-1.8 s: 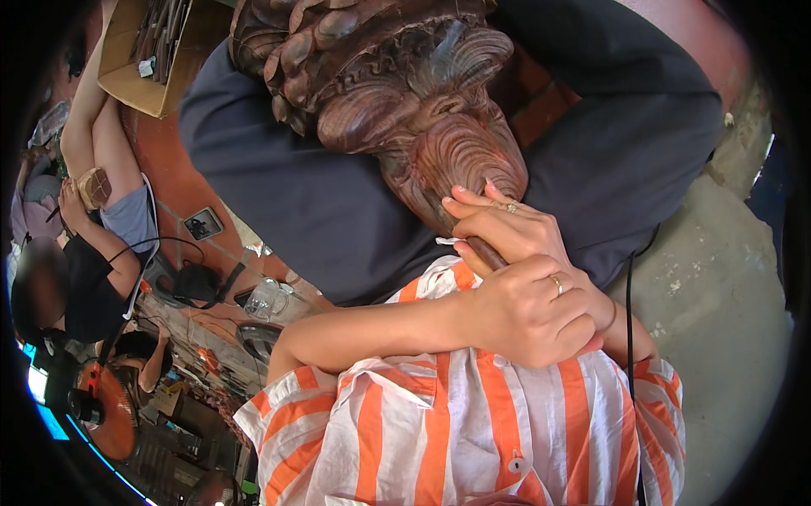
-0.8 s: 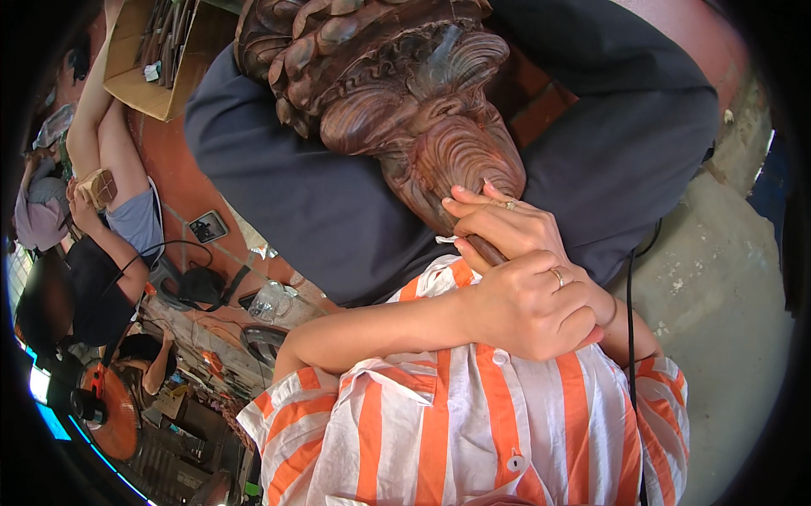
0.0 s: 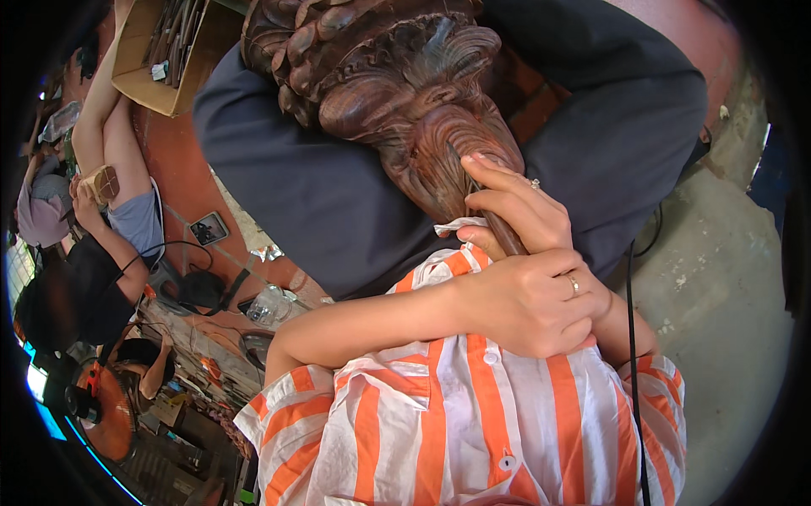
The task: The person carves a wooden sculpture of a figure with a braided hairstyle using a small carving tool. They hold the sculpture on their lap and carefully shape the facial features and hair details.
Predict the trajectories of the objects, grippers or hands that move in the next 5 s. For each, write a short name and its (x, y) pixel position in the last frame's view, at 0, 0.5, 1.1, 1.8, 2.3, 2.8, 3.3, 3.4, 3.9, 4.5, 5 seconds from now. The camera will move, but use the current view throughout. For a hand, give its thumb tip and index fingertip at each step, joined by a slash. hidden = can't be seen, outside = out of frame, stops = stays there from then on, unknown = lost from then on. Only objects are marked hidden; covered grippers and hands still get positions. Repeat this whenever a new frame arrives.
wooden-handled carving chisel: (506, 237) (500, 252) (484, 255) (529, 243) (123, 161) (181, 128) (169, 45) (185, 31) hidden hidden hidden
left hand: (558, 331)/(551, 319) (582, 341)/(583, 311) (541, 326)/(546, 309) (578, 333)/(597, 321) (147, 170)/(139, 150) (202, 140)/(185, 125) (181, 58)/(170, 49) (196, 45)/(186, 35) (244, 197)/(249, 204) (288, 198)/(288, 213) (294, 207)/(297, 215)
right hand: (461, 245)/(470, 203) (477, 263)/(466, 227) (469, 258)/(449, 215) (487, 253)/(497, 211) (654, 100)/(650, 95) (683, 83)/(699, 76) (691, 89)/(707, 85) (690, 85)/(705, 81) (671, 72)/(698, 71) (595, 53)/(601, 36) (591, 53)/(595, 38)

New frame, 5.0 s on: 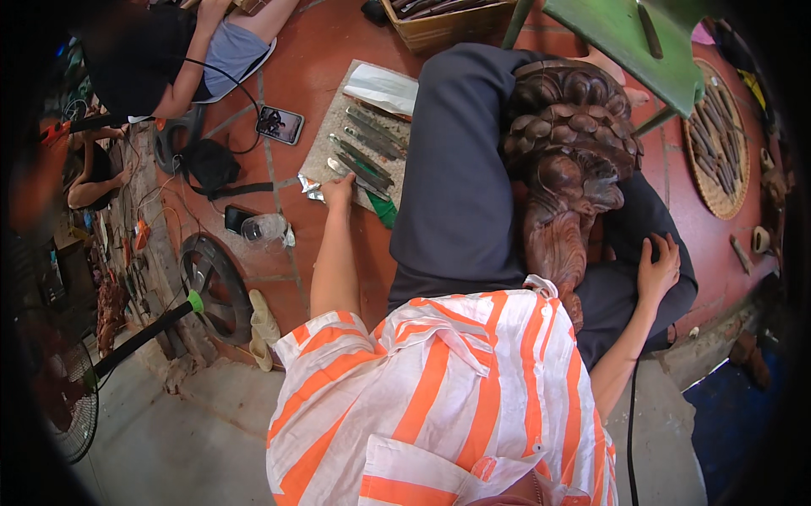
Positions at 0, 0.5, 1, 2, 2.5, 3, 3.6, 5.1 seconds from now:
flat metal scraper blade: (347, 181) (306, 177) (608, 299) (587, 261) (589, 257) (599, 248) (591, 254) (590, 244)
left hand: (355, 173)/(349, 180) (312, 163)/(313, 166) (622, 361)/(634, 349) (630, 322)/(624, 312) (640, 320)/(632, 307) (640, 317)/(631, 304) (643, 322)/(633, 306) (651, 300)/(638, 291)
right hand: (649, 242)/(656, 236) (656, 253)/(663, 247) (581, 308)/(587, 278) (553, 262)/(563, 242) (577, 274)/(573, 236) (604, 274)/(569, 239) (577, 278)/(570, 251) (570, 273)/(569, 253)

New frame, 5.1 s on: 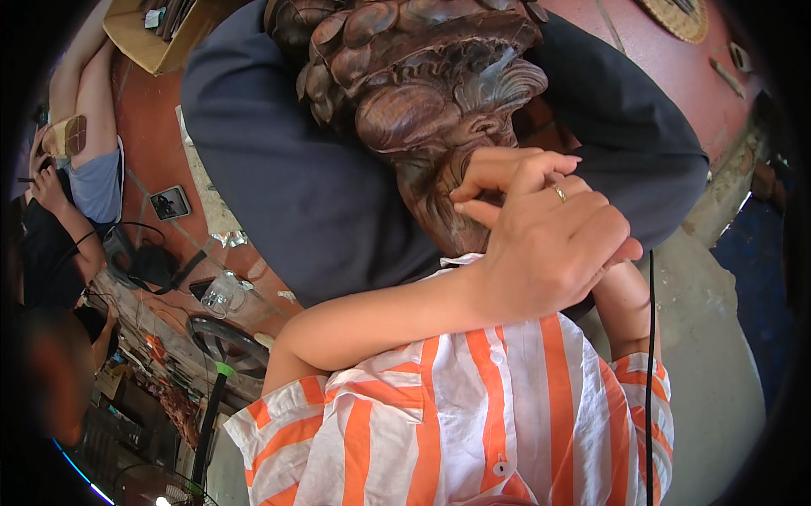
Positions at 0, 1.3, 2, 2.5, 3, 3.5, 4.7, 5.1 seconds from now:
flat metal scraper blade: (494, 199) (503, 222) (503, 210) (555, 295) (541, 307) (537, 287) (386, 153) (385, 148)
left hand: (626, 254)/(601, 244) (611, 230)/(608, 235) (613, 250)/(622, 227) (638, 369)/(670, 345) (629, 362)/(652, 350) (622, 346)/(661, 321) (327, 101)/(334, 96) (313, 93)/(329, 85)
right hand: (481, 253)/(468, 224) (484, 256)/(478, 235) (484, 252)/(483, 236) (515, 290)/(524, 276) (503, 303)/(510, 282) (499, 287)/(510, 267) (447, 200)/(452, 189) (436, 183)/(447, 175)

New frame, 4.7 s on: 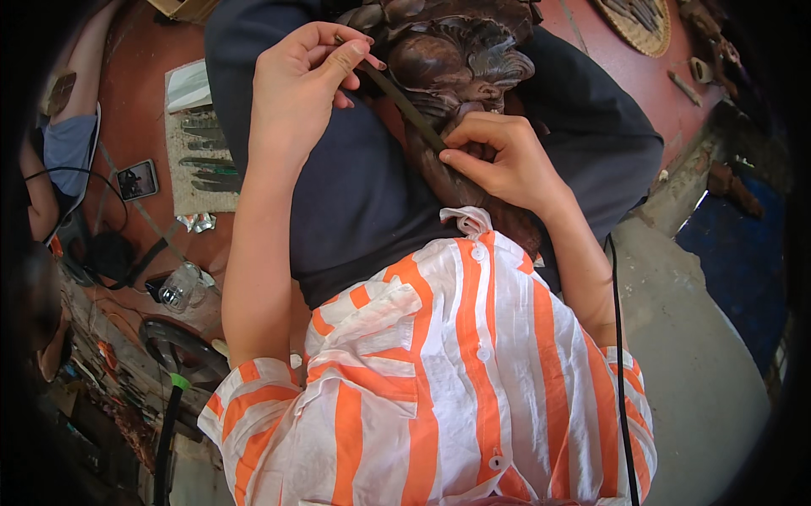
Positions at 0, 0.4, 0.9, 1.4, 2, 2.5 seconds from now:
flat metal scraper blade: (400, 100) (401, 95) (422, 94) (418, 92) (439, 84) (434, 83)
left hand: (362, 40)/(363, 42) (355, 28)/(365, 29) (372, 8)/(390, 21) (366, 14)/(383, 27) outside/(434, 17) outside/(431, 21)
right hand: (449, 155)/(453, 146) (438, 140)/(449, 134) (449, 152)/(460, 149) (446, 150)/(459, 147) (447, 141)/(458, 136) (443, 136)/(456, 134)

